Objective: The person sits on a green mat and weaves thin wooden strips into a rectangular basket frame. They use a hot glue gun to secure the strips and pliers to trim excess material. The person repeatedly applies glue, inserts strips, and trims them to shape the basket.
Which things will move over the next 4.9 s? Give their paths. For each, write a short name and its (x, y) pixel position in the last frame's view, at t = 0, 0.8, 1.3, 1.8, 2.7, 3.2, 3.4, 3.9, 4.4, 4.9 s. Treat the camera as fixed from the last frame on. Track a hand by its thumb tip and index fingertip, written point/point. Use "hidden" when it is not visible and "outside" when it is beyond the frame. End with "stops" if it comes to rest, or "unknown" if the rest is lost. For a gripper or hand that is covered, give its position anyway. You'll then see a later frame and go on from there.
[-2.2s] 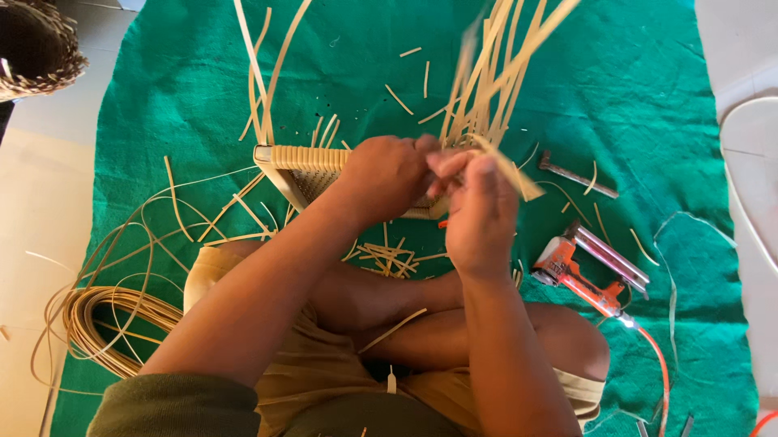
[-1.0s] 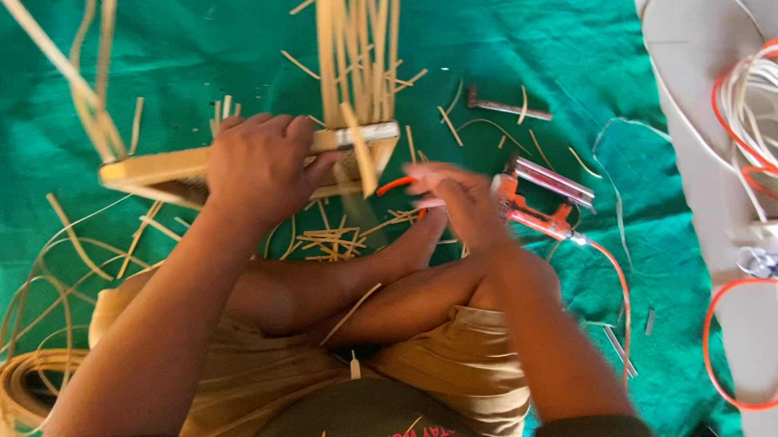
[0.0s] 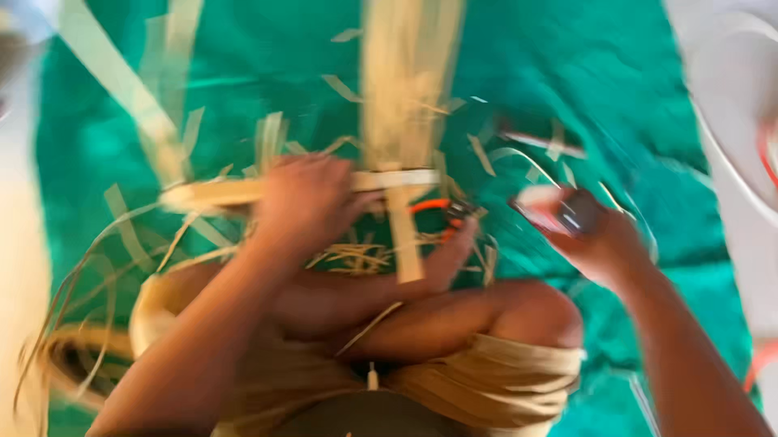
woven rectangular basket: (301, 197) (287, 187) (290, 186) (289, 183) (293, 182) (280, 178) (285, 175) (282, 175) (278, 192) (276, 189)
orange pneumatic staple gun: (562, 215) (443, 145) (441, 146) (422, 137) (545, 224) (537, 234) stops
orange-handled cutting pliers: (445, 212) (445, 212) (445, 212) (445, 212) (445, 212) (445, 212) (427, 201) (474, 184) (383, 255) (373, 237)
left hand: (373, 199)/(337, 191) (377, 185)/(346, 174) (357, 167)/(348, 174) (355, 180)/(342, 174) (326, 178)/(312, 161) (334, 168)/(318, 160) (346, 173)/(327, 155) (350, 192)/(325, 137) (356, 149)/(325, 159) (360, 140)/(324, 163)
right hand: (544, 226)/(556, 207) (453, 193)/(473, 166) (456, 190)/(487, 169) (435, 182)/(445, 133) (524, 235)/(527, 200) (419, 188)/(420, 179) (397, 188)/(413, 193) (470, 203)/(466, 203) (419, 236)/(368, 232) (392, 214)/(358, 228)

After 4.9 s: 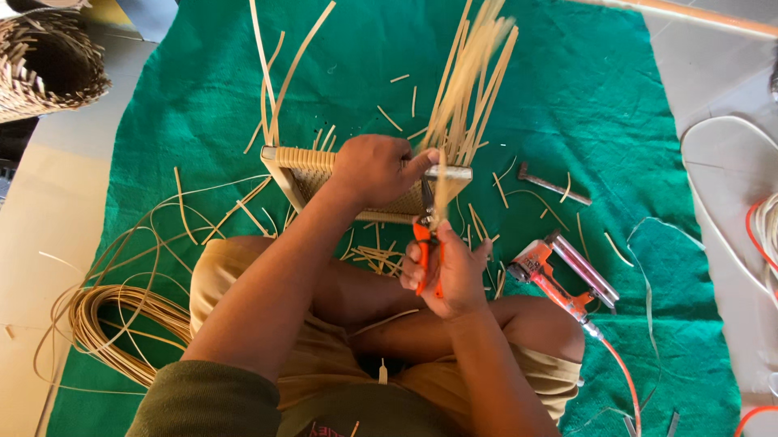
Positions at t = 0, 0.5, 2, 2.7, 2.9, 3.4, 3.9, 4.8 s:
orange-handled cutting pliers: (428, 237) (470, 232) (460, 222) stops
left hand: (436, 154)/(399, 172) (412, 180)/(420, 143) (424, 205)/(406, 203) (407, 188)/(400, 175) (410, 193)/(400, 173) (420, 180)/(414, 168) (421, 190)/(415, 177) (422, 191)/(417, 177)
right hand: (446, 221)/(414, 231) (499, 220)/(481, 231) (430, 155)/(409, 179) (428, 222)/(410, 240) (414, 210)/(404, 220) (430, 216)/(412, 238) (396, 234)/(401, 226) (412, 206)/(405, 210)

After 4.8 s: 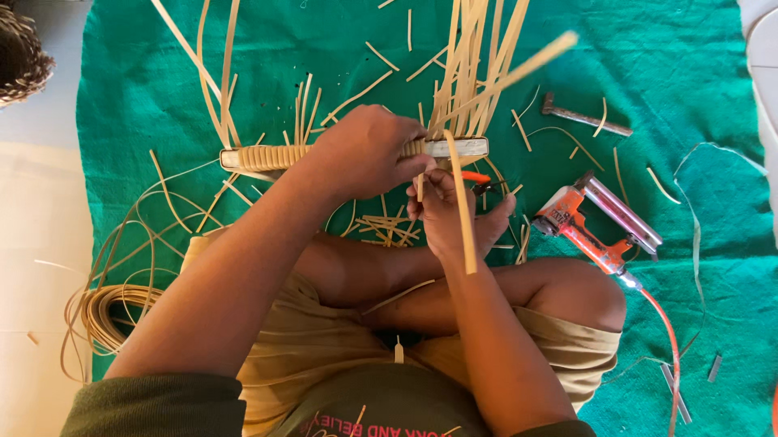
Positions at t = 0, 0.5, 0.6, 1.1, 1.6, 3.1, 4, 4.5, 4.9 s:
woven rectangular basket: (355, 161) (355, 157) (353, 161) (353, 161) (356, 156) (357, 138) (346, 150) (345, 151) (353, 155)
orange pneumatic staple gun: (592, 225) (592, 225) (592, 225) (592, 225) (592, 225) (592, 225) (604, 223) (604, 198) (580, 163)
left hand: (428, 154)/(421, 135) (431, 156)/(424, 142) (428, 159)/(420, 141) (424, 164)/(413, 152) (426, 161)/(412, 144) (418, 150)/(397, 126) (414, 153)/(375, 140) (415, 156)/(387, 144) (433, 155)/(403, 141)
right hand: (418, 171)/(410, 177) (417, 166)/(410, 170) (420, 170)/(413, 180) (429, 136)/(434, 135) (448, 200)/(441, 186) (435, 162)/(430, 183) (567, 242)/(588, 222) (580, 216)/(594, 198) (573, 199)/(599, 178)

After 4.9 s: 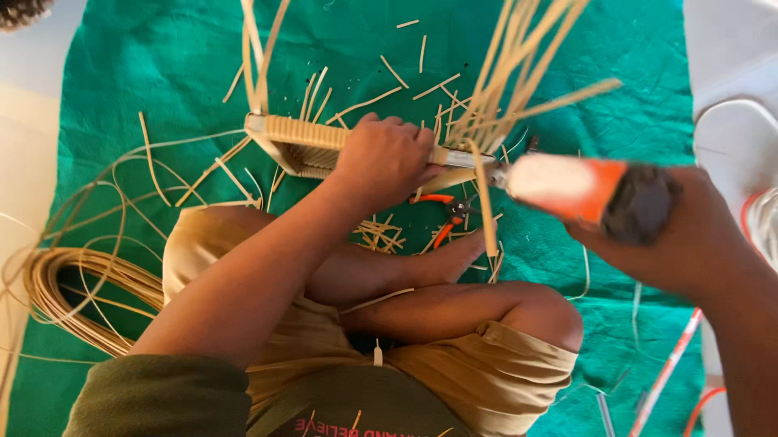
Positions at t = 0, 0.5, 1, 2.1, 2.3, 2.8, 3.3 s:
woven rectangular basket: (367, 155) (364, 154) (361, 157) (368, 151) (368, 152) (359, 195) (362, 185)
orange pneumatic staple gun: (583, 194) (533, 148) (530, 146) (611, 177) (612, 188) (653, 257) (588, 277)
left hand: (442, 169)/(417, 151) (448, 171)/(424, 155) (450, 174)/(422, 156) (444, 171)/(418, 150) (446, 171)/(415, 149) (433, 227)/(405, 202) (385, 251)/(391, 229)
right hand: (566, 226)/(590, 211) (535, 188)/(541, 154) (534, 188)/(542, 156) (602, 215)/(624, 181) (610, 221)/(621, 185) (660, 238)/(641, 241) (626, 268)/(598, 270)

